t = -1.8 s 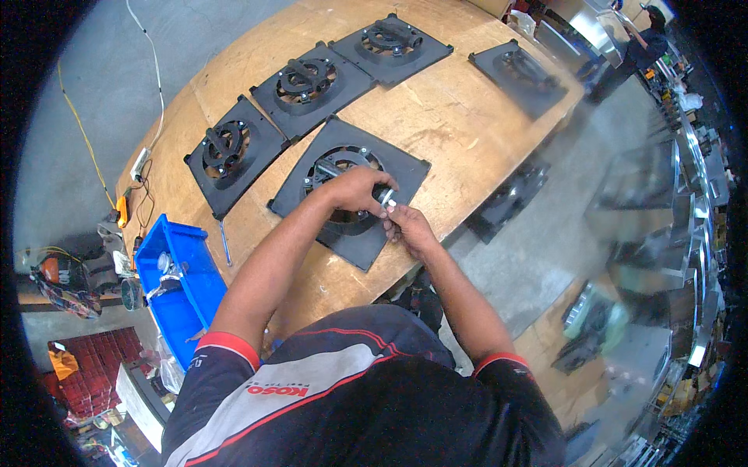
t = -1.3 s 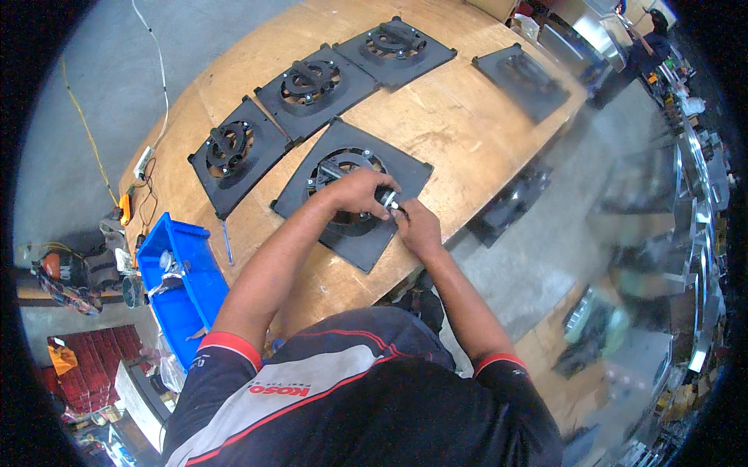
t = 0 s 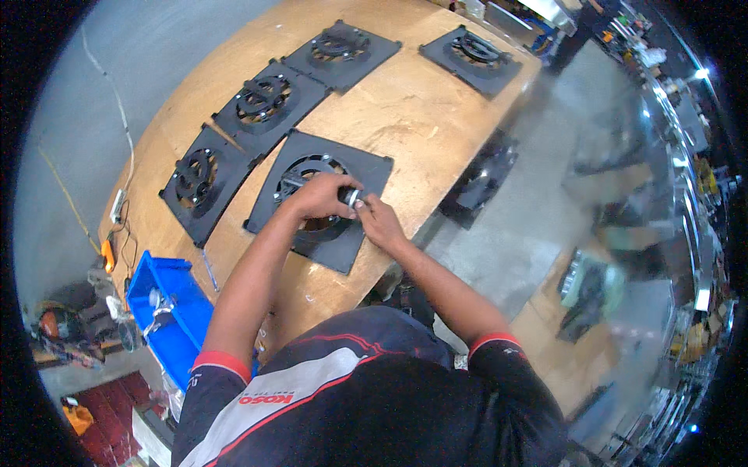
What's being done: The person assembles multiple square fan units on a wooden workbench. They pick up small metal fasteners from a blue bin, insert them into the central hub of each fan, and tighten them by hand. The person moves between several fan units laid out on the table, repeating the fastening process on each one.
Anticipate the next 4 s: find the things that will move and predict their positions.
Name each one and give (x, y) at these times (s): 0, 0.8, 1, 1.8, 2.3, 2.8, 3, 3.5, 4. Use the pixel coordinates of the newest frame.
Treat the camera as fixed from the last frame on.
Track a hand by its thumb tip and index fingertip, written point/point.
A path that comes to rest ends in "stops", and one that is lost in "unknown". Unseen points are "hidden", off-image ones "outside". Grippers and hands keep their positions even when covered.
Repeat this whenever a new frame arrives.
black square fan unit: (318, 197) (318, 197) (313, 201) (503, 236) (547, 242) (511, 165) (503, 152) (493, 147) (501, 143)
left hand: (350, 218)/(358, 189) (351, 216)/(347, 182) (315, 237)/(299, 217) (326, 246)/(324, 242) (439, 101)/(427, 91) (447, 99)/(431, 88) (447, 103)/(432, 90) (448, 104)/(431, 92) (455, 105)/(438, 92)
right hand: (357, 200)/(356, 207) (361, 191)/(361, 203) (325, 193)/(339, 180) (521, 238)/(525, 223) (555, 243)/(557, 234) (515, 160)/(511, 157) (501, 145)/(498, 145) (488, 142)/(483, 138) (491, 152)/(494, 145)

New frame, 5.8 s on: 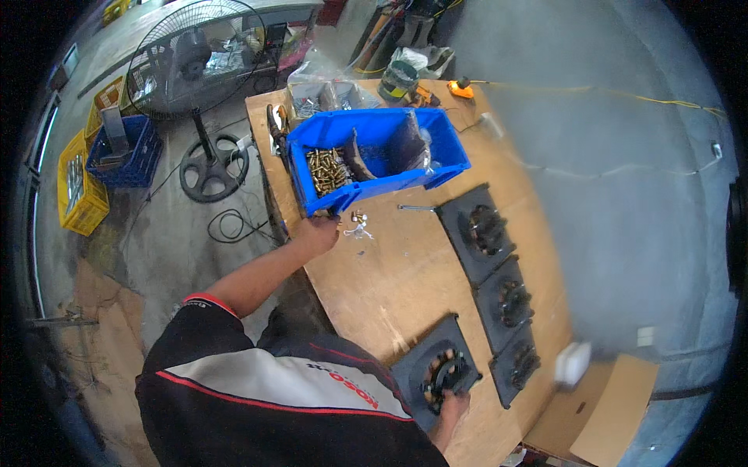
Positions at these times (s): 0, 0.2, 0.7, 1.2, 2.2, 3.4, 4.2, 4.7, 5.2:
black square fan unit: (436, 374) (424, 328) (424, 306) (424, 306) (424, 306) (424, 306) (424, 306) (424, 306) (429, 310)
small brass fitting: hidden (337, 239) (393, 302) (386, 313) (380, 312) (399, 337) (397, 381) (402, 389) (386, 396)
round silver slotted disc: hidden hidden (311, 228) (311, 228) hidden hidden (312, 236) (383, 301) (421, 337)
left hand: (334, 232)/(336, 220) (337, 244)/(336, 234) (391, 308)/(387, 308) (361, 276)/(369, 265) (343, 242)/(345, 235) (308, 249)/(320, 235) (305, 236)/(321, 225) (377, 301)/(379, 293) (412, 332)/(425, 325)
right hand: (445, 392)/(460, 386) (432, 349)/(449, 344) (385, 317)/(396, 305) (382, 316)/(387, 310) (379, 317)/(380, 311) (395, 340)/(399, 332) (395, 380)/(402, 374) (397, 392)/(403, 386) (383, 397)/(388, 392)

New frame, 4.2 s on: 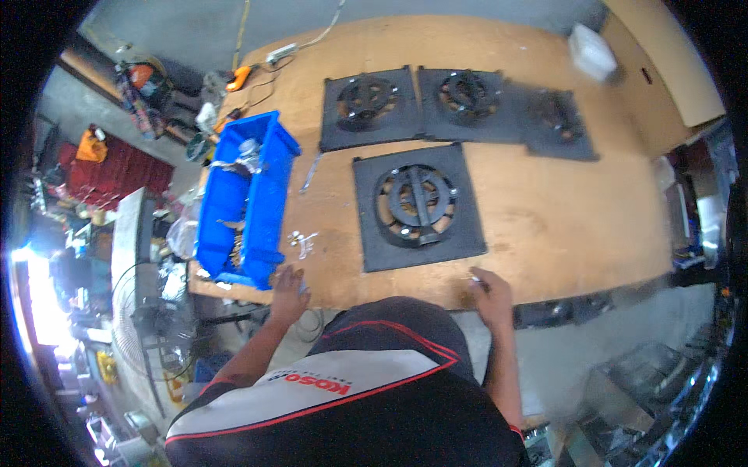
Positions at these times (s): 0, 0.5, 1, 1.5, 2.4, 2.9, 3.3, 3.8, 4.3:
small brass fitting: (476, 280) (489, 279) (488, 297) (448, 272) (428, 247) (433, 244) stops
round silver slotted disc: (303, 287) (372, 260) (427, 240) (428, 239) (430, 238) stops
left hand: (305, 290)/(301, 271) (375, 262)/(372, 253) (425, 241)/(424, 223) (427, 248)/(434, 233) (408, 247)/(439, 238) (410, 248)/(436, 241) stops
right hand: (471, 283)/(472, 270) (487, 287)/(488, 275) (486, 302)/(487, 291) (448, 277)/(446, 266) (423, 252)/(431, 245) (429, 248)/(431, 248) (436, 239)/(426, 245) (428, 247)/(436, 246) (427, 248)/(433, 247)

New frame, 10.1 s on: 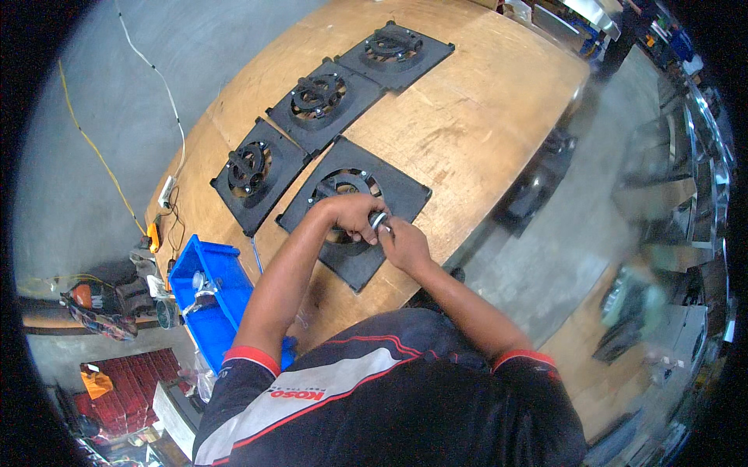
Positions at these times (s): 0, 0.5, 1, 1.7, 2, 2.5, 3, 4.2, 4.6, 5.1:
right hand: (382, 224)/(387, 230) (383, 225)/(385, 229) (380, 232)/(386, 231) (380, 228)/(384, 228) (380, 228)/(383, 231) (380, 230)/(385, 230) (380, 229)/(386, 233) (385, 224)/(382, 233) (393, 221)/(387, 236) (385, 235)/(381, 245)

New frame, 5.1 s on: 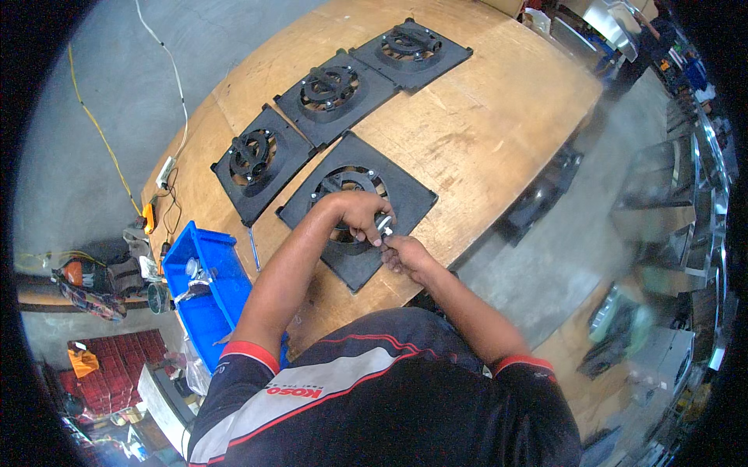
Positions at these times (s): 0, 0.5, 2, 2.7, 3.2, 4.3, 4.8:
small steel wrench: (386, 238) (397, 233) (394, 238) (397, 228) (393, 236) hidden hidden
left hand: (373, 247)/(390, 225) (375, 246)/(388, 227) (375, 250)/(388, 231) (376, 246)/(391, 226) (379, 246)/(392, 225) (390, 227)/(390, 202) (352, 286)/(365, 285)
right hand: (387, 236)/(382, 246) (388, 233)/(391, 232) (385, 239)/(393, 233) (401, 228)/(399, 236) (387, 242)/(389, 236) (396, 271)/(400, 266) (359, 297)/(365, 288)

